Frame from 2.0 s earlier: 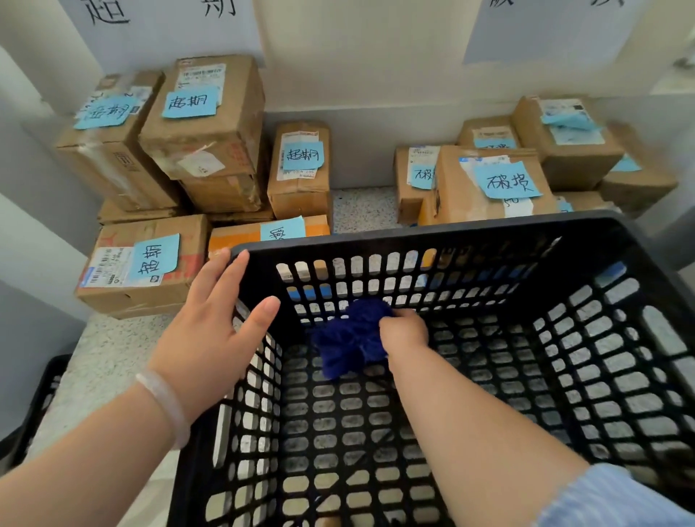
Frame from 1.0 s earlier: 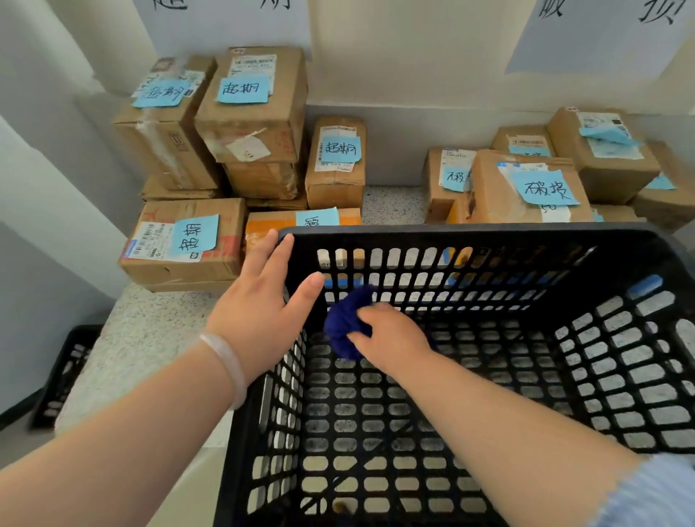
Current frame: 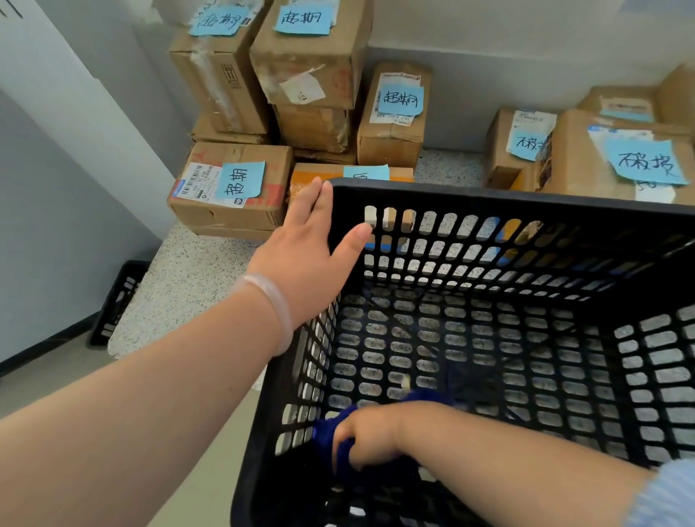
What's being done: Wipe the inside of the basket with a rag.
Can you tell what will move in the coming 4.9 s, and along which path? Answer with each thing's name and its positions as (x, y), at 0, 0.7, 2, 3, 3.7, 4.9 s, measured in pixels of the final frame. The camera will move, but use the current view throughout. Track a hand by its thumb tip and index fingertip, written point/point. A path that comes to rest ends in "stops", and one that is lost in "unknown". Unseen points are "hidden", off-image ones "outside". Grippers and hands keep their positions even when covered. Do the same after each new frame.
blue rag: (353, 435) (401, 332) (441, 329) (472, 333) (485, 473) (579, 480)
left hand: (364, 222)/(328, 176) (363, 223)/(329, 173) (360, 221)/(328, 175) (363, 222)/(332, 175) (360, 225)/(329, 177) (343, 218)/(322, 179)
right hand: (356, 457)/(329, 465) (391, 328)/(383, 284) (437, 354)/(431, 303) (479, 357)/(465, 305) (538, 485)/(487, 471) (634, 498)/(595, 490)

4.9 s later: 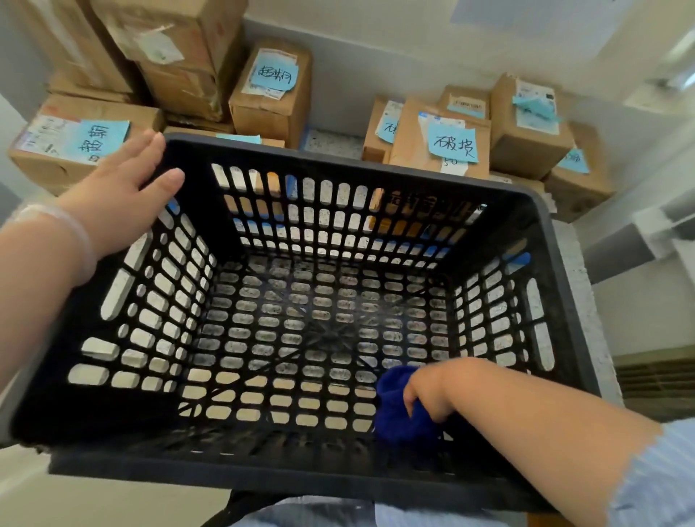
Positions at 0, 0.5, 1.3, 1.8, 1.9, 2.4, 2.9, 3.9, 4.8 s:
blue rag: (403, 407) (416, 299) (427, 413) (193, 224) (165, 192) (214, 251) (175, 210) (181, 243) (202, 315)
left hand: (176, 170)/(160, 133) (175, 171)/(160, 132) (179, 162)/(169, 129) (149, 144)/(152, 120) (140, 136)/(141, 113) (137, 133)/(115, 101) (137, 128)/(140, 124) (92, 193)/(121, 193) (95, 201)/(119, 192)
right hand: (436, 414)/(415, 415) (434, 321)/(422, 290) (420, 409)/(404, 389) (200, 204)/(211, 179) (156, 174)/(174, 142) (204, 267)/(215, 242) (153, 219)/(138, 183) (141, 252)/(134, 215) (176, 303)/(183, 303)

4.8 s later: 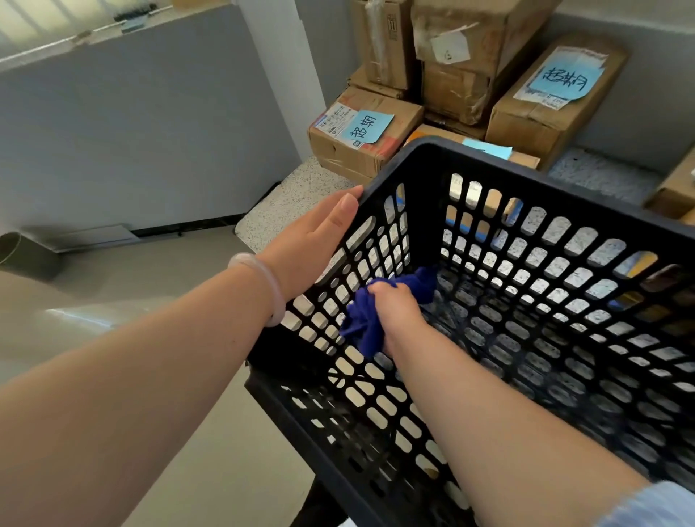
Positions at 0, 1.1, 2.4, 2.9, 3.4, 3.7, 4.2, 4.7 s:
blue rag: (380, 308) (378, 318) (352, 361) (401, 362) (581, 428) outside outside outside
left hand: (352, 192)/(368, 183) (339, 185)/(364, 187) (349, 185)/(361, 189) (407, 306)/(427, 248) (595, 407)/(655, 370) outside outside outside
right hand: (366, 288)/(369, 289) (362, 331)/(367, 317) (360, 391)/(352, 378) (422, 359)/(421, 323) (621, 416)/(654, 365) outside outside outside

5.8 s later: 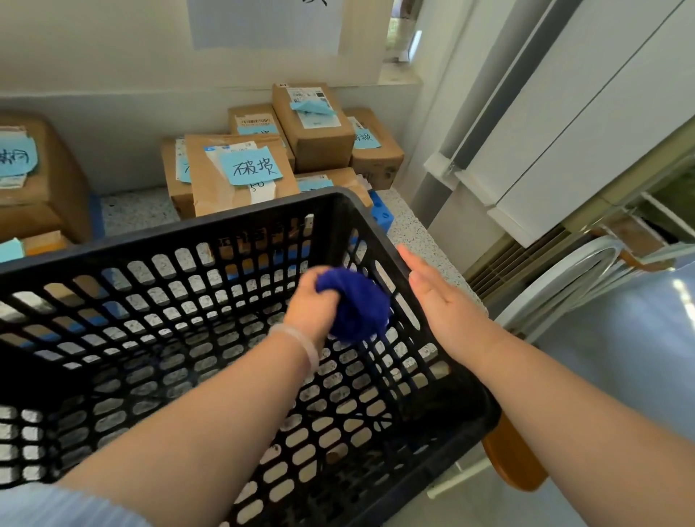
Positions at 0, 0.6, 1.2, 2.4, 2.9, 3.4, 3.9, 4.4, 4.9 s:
blue rag: (355, 304) (412, 347) (337, 249) (329, 272) (399, 393) (404, 410) (365, 439) (378, 450) (344, 459)
left hand: (337, 287)/(340, 269) (413, 357)/(427, 342) (322, 231)/(308, 226) (318, 270)/(305, 262) (395, 418)/(401, 404) (374, 439)/(402, 436) (349, 442)/(374, 416) (343, 472)/(386, 461) (331, 471)/(357, 467)

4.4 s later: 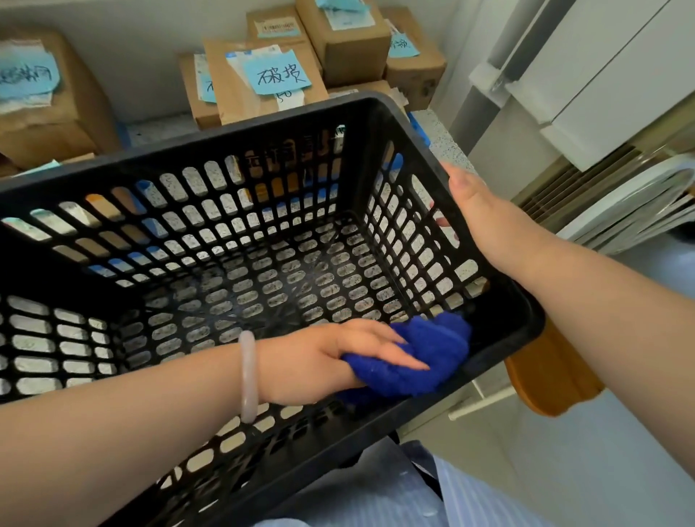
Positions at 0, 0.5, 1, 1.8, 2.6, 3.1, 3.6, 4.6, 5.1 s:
blue rag: (416, 355) (380, 366) (354, 387) (282, 433) (170, 494) (209, 471) outside outside outside
left hand: (381, 375)/(425, 364) (368, 376)/(394, 372) (354, 409)/(371, 366) (279, 453)/(312, 411) (180, 515)/(217, 470) (157, 489)/(206, 432) outside/(138, 498) outside (47, 397)/(11, 333)
right hand: (454, 165)/(436, 157) (449, 171)/(437, 156) (414, 255)/(407, 176) (404, 244)/(403, 183) (407, 235)/(410, 184) (405, 226)/(414, 184) (409, 230)/(413, 184) outside outside

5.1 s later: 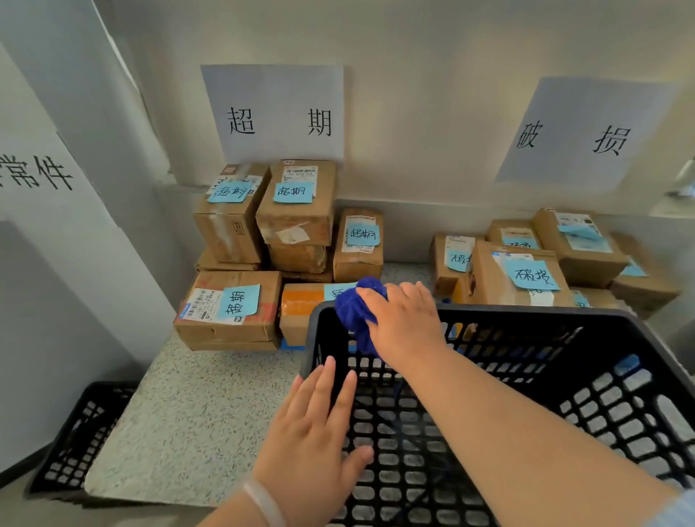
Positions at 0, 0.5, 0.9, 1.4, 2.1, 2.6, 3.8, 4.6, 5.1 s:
blue rag: (359, 311) (534, 316) (536, 319) (542, 327) (613, 322) (643, 350) outside outside outside
left hand: (365, 450)/(343, 391) (369, 442)/(337, 390) (373, 446)/(346, 382) (378, 450)/(347, 390) (372, 445)/(343, 389) (384, 458)/(352, 367) (378, 435)/(358, 376) outside/(335, 456) outside
right hand: (367, 314)/(362, 279) (550, 324)/(541, 284) (547, 329)/(538, 288) (548, 313)/(529, 291) (630, 347)/(614, 295) (657, 344)/(632, 313) outside outside outside

